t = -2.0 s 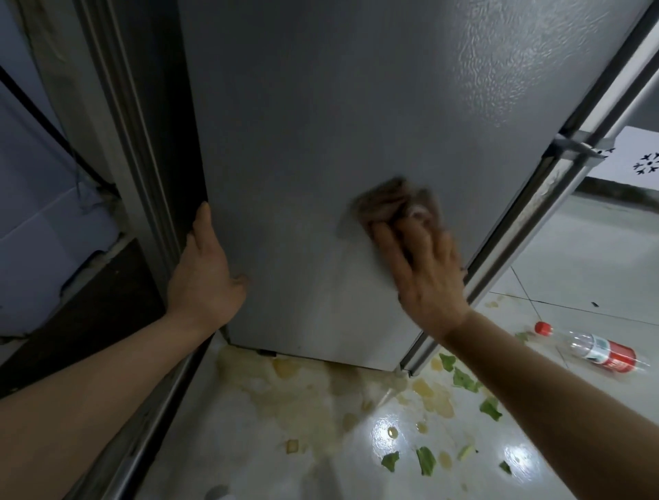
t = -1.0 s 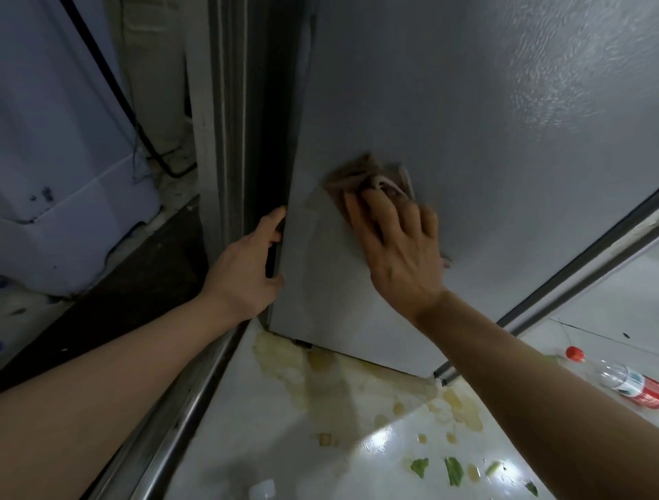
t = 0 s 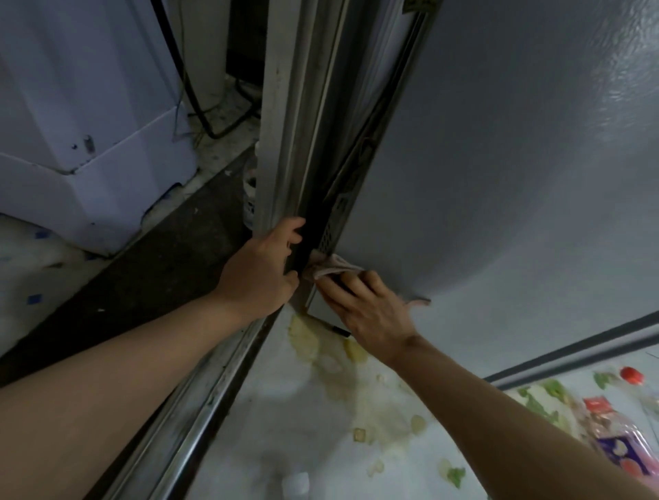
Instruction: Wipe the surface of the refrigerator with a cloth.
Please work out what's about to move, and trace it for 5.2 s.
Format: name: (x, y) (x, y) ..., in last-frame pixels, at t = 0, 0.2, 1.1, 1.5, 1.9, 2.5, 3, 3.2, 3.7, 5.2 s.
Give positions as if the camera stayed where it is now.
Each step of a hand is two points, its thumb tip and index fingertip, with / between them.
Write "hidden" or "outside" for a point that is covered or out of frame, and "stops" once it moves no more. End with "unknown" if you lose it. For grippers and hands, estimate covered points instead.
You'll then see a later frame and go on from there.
brown cloth: (335, 268) (375, 251) (427, 321) (502, 323) (518, 342) (459, 371) (436, 359) (435, 313) (399, 304) (308, 306)
left hand: (297, 269)/(304, 215) (316, 277)/(321, 223) (349, 304)/(338, 229) (351, 310)/(336, 237) (349, 315)/(333, 241) (340, 323)/(325, 254) (324, 331)/(321, 261) (324, 330)/(323, 262) (315, 329)/(318, 264) (273, 332)/(279, 278)
right hand: (349, 307)/(323, 279) (385, 275)/(360, 258) (454, 357)/(422, 338) (530, 349)/(498, 331) (541, 364)/(515, 347) (495, 411)/(465, 389) (466, 392)/(432, 371) (457, 342)/(434, 317) (414, 328)/(390, 308) (313, 343)/(294, 327)

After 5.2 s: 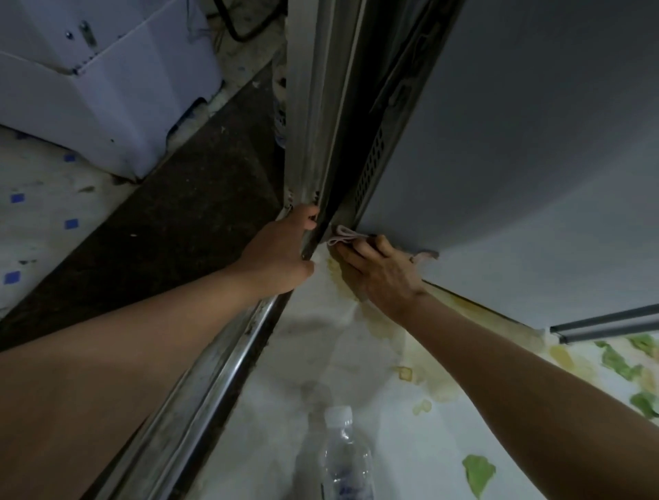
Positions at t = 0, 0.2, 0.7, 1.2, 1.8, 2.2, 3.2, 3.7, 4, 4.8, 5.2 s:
brown cloth: (350, 237) (360, 245) (403, 264) (491, 305) (561, 329) (657, 378) (600, 338) outside outside hidden hidden
left hand: (312, 263)/(318, 202) (330, 270)/(336, 208) (356, 266)/(358, 199) (373, 283)/(374, 235) (531, 302)/(574, 282) (564, 313)/(596, 295) (586, 279)/(640, 279) outside outside unknown
right hand: (355, 278)/(334, 260) (369, 285)/(353, 273) (421, 299)/(398, 279) (516, 346)/(481, 315) (565, 375)/(546, 343) (649, 413)/(650, 376) (598, 342)/(619, 343) outside outside unknown

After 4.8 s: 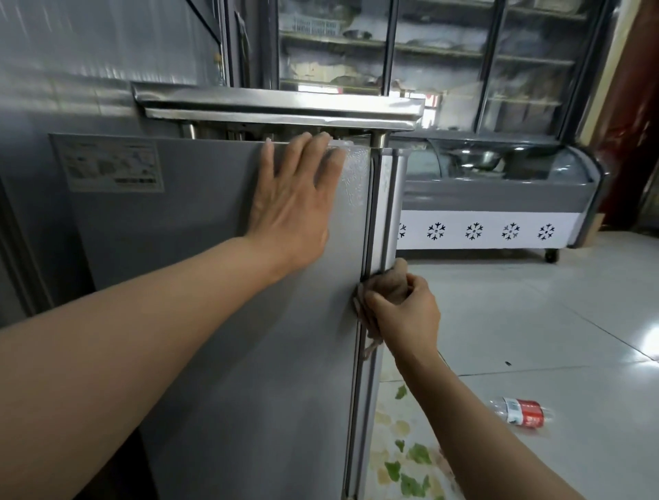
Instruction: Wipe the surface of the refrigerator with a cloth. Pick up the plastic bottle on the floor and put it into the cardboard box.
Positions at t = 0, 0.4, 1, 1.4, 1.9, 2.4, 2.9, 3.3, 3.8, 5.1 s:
brown cloth: (381, 292) (383, 291) (394, 198) (399, 115) (399, 139) outside outside outside outside (387, 82)
left hand: (317, 218)/(336, 147) (324, 204)/(329, 145) (324, 203)/(328, 153) (321, 194)/(332, 146) (332, 135)/(336, 130) outside outside outside outside (436, 19)/(401, 22)
right hand: (369, 291)/(388, 279) (368, 292)/(389, 283) (382, 189)/(408, 171) (407, 102)/(419, 95) (400, 137)/(400, 112) outside outside outside outside (426, 69)/(391, 63)

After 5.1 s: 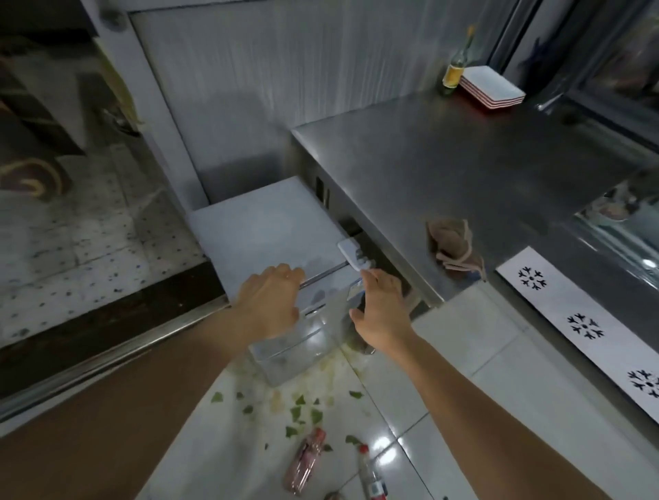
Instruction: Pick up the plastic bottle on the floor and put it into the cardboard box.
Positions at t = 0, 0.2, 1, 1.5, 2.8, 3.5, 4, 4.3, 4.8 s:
pink plastic bottle: (306, 461) (306, 461) (306, 461) (306, 461) (306, 461) (305, 459) outside outside outside
clear bottle with white cap: hidden hidden (161, 363) (161, 363) (231, 404) (275, 429) (314, 467) (383, 498) (456, 451)
left hand: (298, 303)/(301, 276) (236, 321)/(240, 295) (78, 383)/(93, 356) (146, 374)/(152, 355) (221, 419)/(227, 395) (262, 439)/(272, 418) (299, 482)/(309, 451) outside/(375, 480) (450, 469)/(447, 441)
right hand: (351, 304)/(363, 266) (287, 334)/(301, 292) (149, 391)/(173, 360) (185, 383)/(201, 363) (245, 462)/(265, 445) (294, 475)/(313, 479) outside outside outside

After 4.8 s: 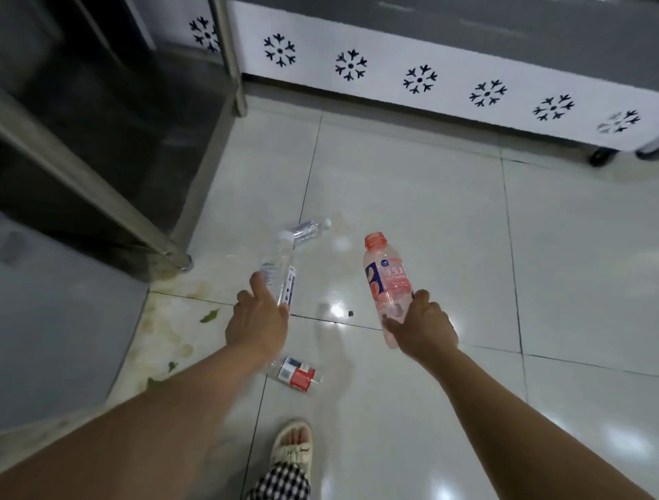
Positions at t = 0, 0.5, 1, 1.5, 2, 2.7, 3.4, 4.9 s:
clear bottle with red cap and red label: (291, 372) (291, 372) (291, 372) (291, 372) (291, 372) (285, 367) (293, 302) (328, 185)
pink plastic bottle: (388, 285) (369, 195) (350, 209) (343, 220) (346, 222) (346, 222) (346, 222) (374, 170)
clear bottle with white cap: (278, 274) (312, 236) (321, 250) stops
left hand: (281, 300)/(260, 275) (323, 247)/(300, 236) (337, 250)/(320, 256) (336, 252)/(322, 257) (316, 297)/(292, 292) (309, 367)/(275, 379) (313, 306)/(283, 308) (344, 201)/(313, 180)
right hand: (383, 315)/(415, 301) (372, 216)/(388, 204) (354, 222)/(363, 213) (351, 238)/(357, 225) (348, 269)/(341, 250) (325, 333)/(310, 321) (347, 282)/(334, 264) (392, 195)/(386, 158)

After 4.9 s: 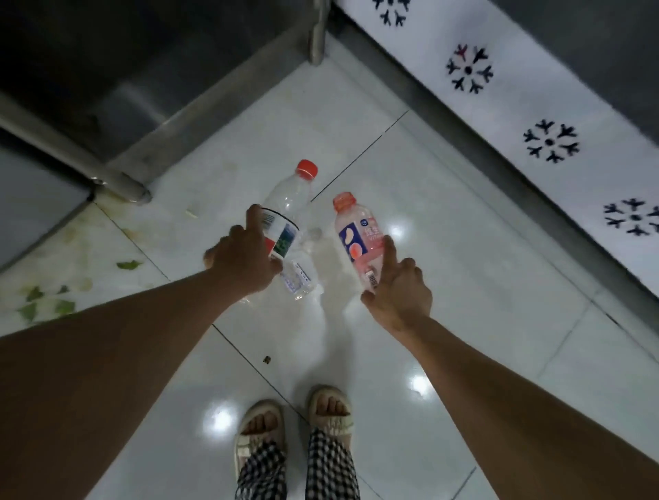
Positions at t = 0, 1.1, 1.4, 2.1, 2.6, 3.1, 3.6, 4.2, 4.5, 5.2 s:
clear bottle with red cap and red label: (278, 225) hidden hidden hidden hidden hidden hidden hidden outside outside
pink plastic bottle: (360, 240) hidden hidden hidden hidden hidden hidden hidden hidden outside

